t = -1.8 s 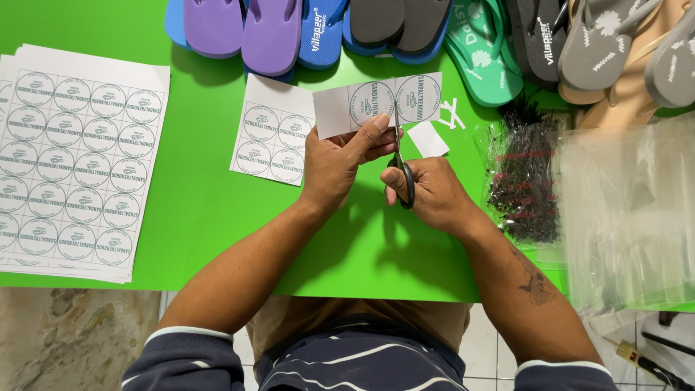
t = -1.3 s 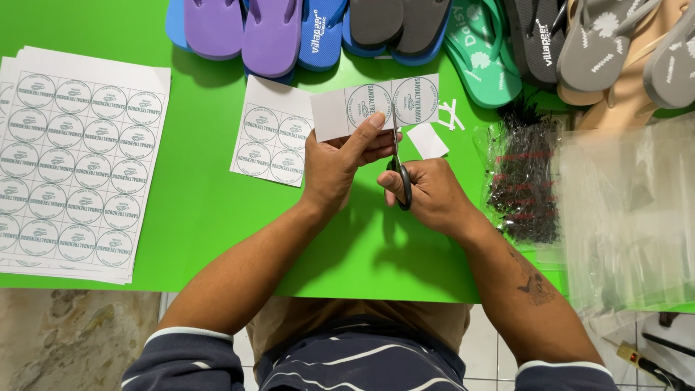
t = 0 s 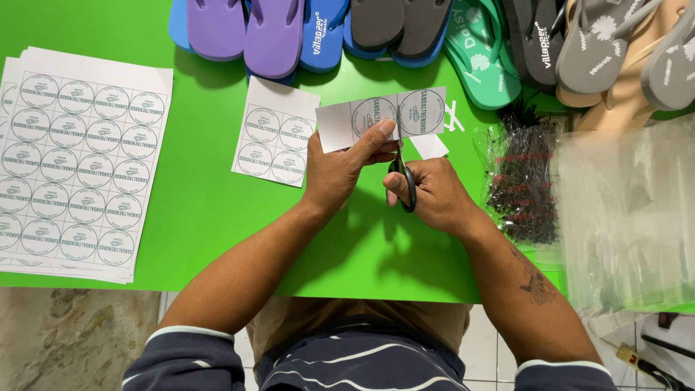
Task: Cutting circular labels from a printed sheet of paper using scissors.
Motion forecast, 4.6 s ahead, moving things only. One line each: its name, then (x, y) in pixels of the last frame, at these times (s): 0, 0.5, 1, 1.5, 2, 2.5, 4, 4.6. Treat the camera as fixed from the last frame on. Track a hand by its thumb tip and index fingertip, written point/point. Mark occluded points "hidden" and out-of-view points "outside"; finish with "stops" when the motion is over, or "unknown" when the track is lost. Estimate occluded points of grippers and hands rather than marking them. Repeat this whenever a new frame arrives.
printed label strip with blank end: (378, 118) (377, 118) (376, 118) (381, 126) (381, 126) (379, 124) (381, 133) (380, 132)

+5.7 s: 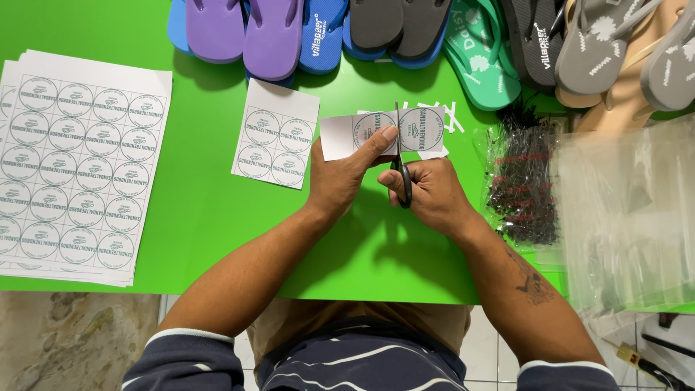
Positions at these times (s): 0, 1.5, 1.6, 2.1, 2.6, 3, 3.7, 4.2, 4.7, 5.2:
black-handled scissors: (400, 164) (480, 131) (480, 130) (473, 128) (457, 100) (436, 99) (426, 113) (449, 104) (480, 118) (469, 121)
printed label strip with blank end: (378, 133) (358, 127) (356, 127) (355, 130) (326, 111) (330, 111) (346, 114) (352, 113) (413, 120) (403, 120)
single square paper label: hidden (408, 133) (406, 132) (399, 125) (390, 118) (374, 123) (378, 128) stops
left hand: (393, 134)/(379, 119) (392, 131)/(370, 132) (390, 128)/(368, 132) (380, 125)/(359, 138) (358, 101)/(349, 109) (362, 108)/(349, 96) (380, 122)/(369, 123) (386, 128)/(384, 135) (393, 145)/(380, 149) (394, 130)/(383, 138)
right hand: (379, 169)/(392, 202) (416, 133)/(447, 116) (419, 130)/(451, 115) (415, 129)/(446, 115) (411, 111)/(439, 96) (392, 119)/(419, 104) (393, 122)/(420, 103) (421, 93)/(441, 91) (427, 126)/(462, 111) (426, 126)/(456, 115)

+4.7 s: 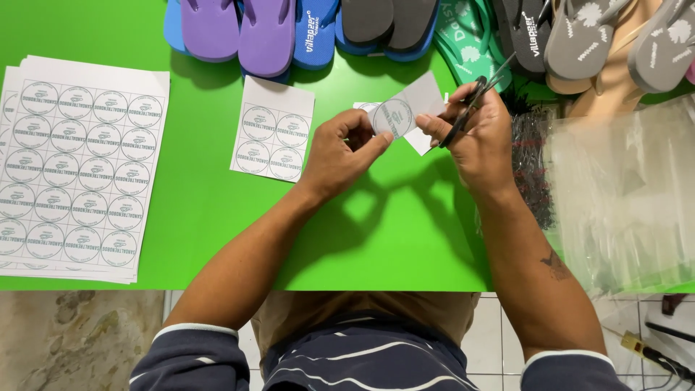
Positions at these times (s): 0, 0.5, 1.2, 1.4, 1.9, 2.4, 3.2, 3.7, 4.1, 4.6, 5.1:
black-handled scissors: (471, 105) (461, 109) (440, 115) (407, 145) (394, 160) (391, 159) stops
printed label strip with blank end: (405, 110) (395, 111) (364, 93) (346, 79) (369, 99) (372, 102) (374, 104) (374, 103) (372, 103) stops
left hand: (386, 135)/(374, 140) (387, 120)/(377, 128) (367, 101)/(358, 111) (349, 89)/(345, 95) (373, 106)/(369, 113) (376, 108)/(370, 115) (377, 109)/(371, 116) (377, 109)/(372, 116) (375, 107)/(369, 116) stops
right hand: (419, 115)/(453, 99) (418, 116)/(448, 103) (422, 112)/(411, 130) (402, 143)/(390, 181) (381, 164)/(388, 198) (376, 164)/(386, 199) (377, 161)/(385, 197) (374, 160)/(384, 197) stops

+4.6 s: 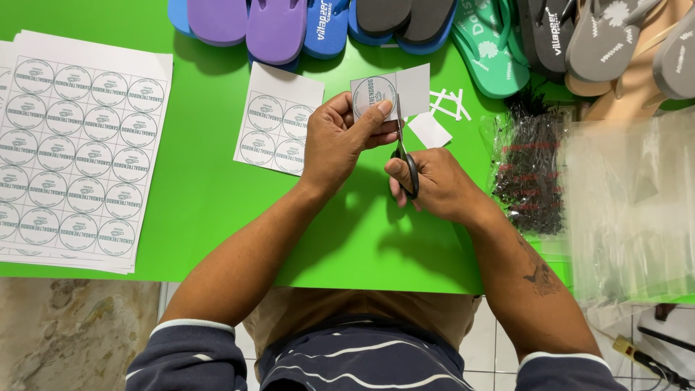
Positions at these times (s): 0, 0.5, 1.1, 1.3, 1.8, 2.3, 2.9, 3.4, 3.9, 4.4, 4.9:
printed label strip with blank end: (386, 95) (384, 94) (383, 94) (380, 97) (389, 108) (388, 107) (387, 105) (386, 104) (383, 108) (392, 116) (391, 116)

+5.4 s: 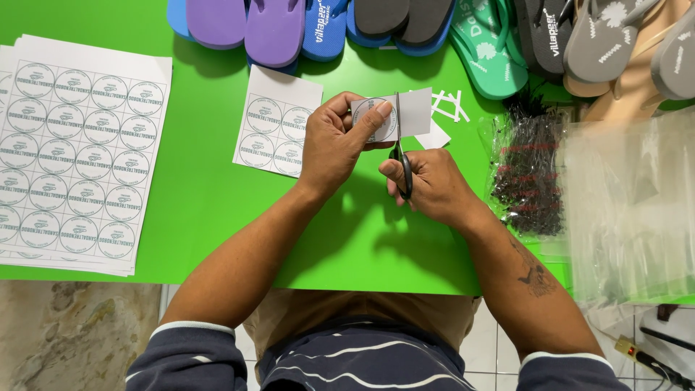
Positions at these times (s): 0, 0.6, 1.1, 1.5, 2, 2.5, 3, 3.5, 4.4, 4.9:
black-handled scissors: (400, 152) (399, 152) (399, 152) (400, 150) (475, 111) (450, 118) (460, 129) (442, 109) (431, 114) (416, 115)
printed label strip with blank end: (387, 116) (387, 116) (385, 116) (377, 119) (359, 109) (362, 128) (391, 129) (388, 107) (383, 112) (382, 109)
left hand: (386, 106)/(378, 114) (386, 105)/(378, 113) (384, 104)/(377, 112) (387, 106)/(380, 111) (367, 92)/(362, 97) (374, 119)/(371, 120) (398, 145)/(390, 114) (355, 108)/(363, 88) (378, 130)/(379, 109) (380, 127)/(377, 113)
right hand: (380, 160)/(392, 194) (379, 158)/(393, 195) (379, 159)/(394, 195) (377, 154)/(392, 194) (455, 103)/(421, 133) (416, 121)/(417, 124) (409, 126)/(443, 112) (403, 111)/(428, 99) (396, 122)/(428, 102) (389, 129)/(426, 101)

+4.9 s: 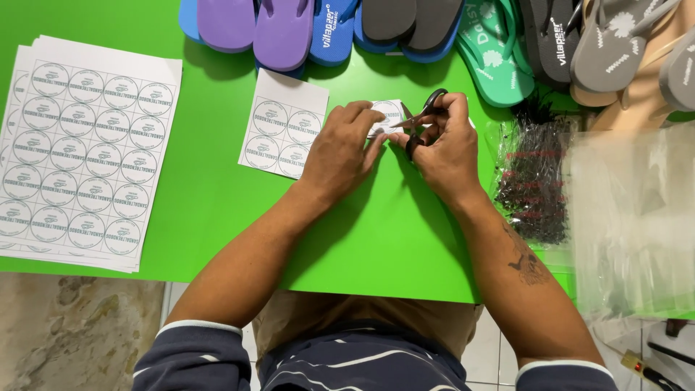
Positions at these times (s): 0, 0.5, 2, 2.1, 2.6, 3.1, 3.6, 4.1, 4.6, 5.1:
black-handled scissors: (420, 122) (427, 113) (437, 127) (412, 148) (539, 120) (621, 127) (511, 115) (491, 118) (495, 116) (411, 167)
small sheet with four round labels: (283, 125) (289, 127) (338, 223) (354, 220) (462, 113) (532, 89) (434, 106) (414, 80) (410, 79) (353, 43)
small stack of square labels: (387, 118) (377, 120) (377, 120) (377, 120) (378, 119) (373, 105) (356, 100) stops
left hand: (384, 133)/(382, 119) (289, 95)/(236, 81) (339, 196)/(344, 176) (350, 187)/(353, 170) (399, 141)/(391, 95) (384, 119)/(381, 100) (405, 122)/(396, 129) (407, 119)/(392, 113) (412, 124)/(394, 117) (357, 86)/(351, 87)
right hand: (394, 135)/(430, 108) (400, 125)/(432, 109) (392, 132)/(424, 118) (368, 164)/(397, 138) (498, 99)/(541, 104) (590, 88)/(633, 94) (462, 102)/(497, 97) (448, 113)/(484, 103) (451, 109)/(489, 100) (395, 171)/(405, 199)

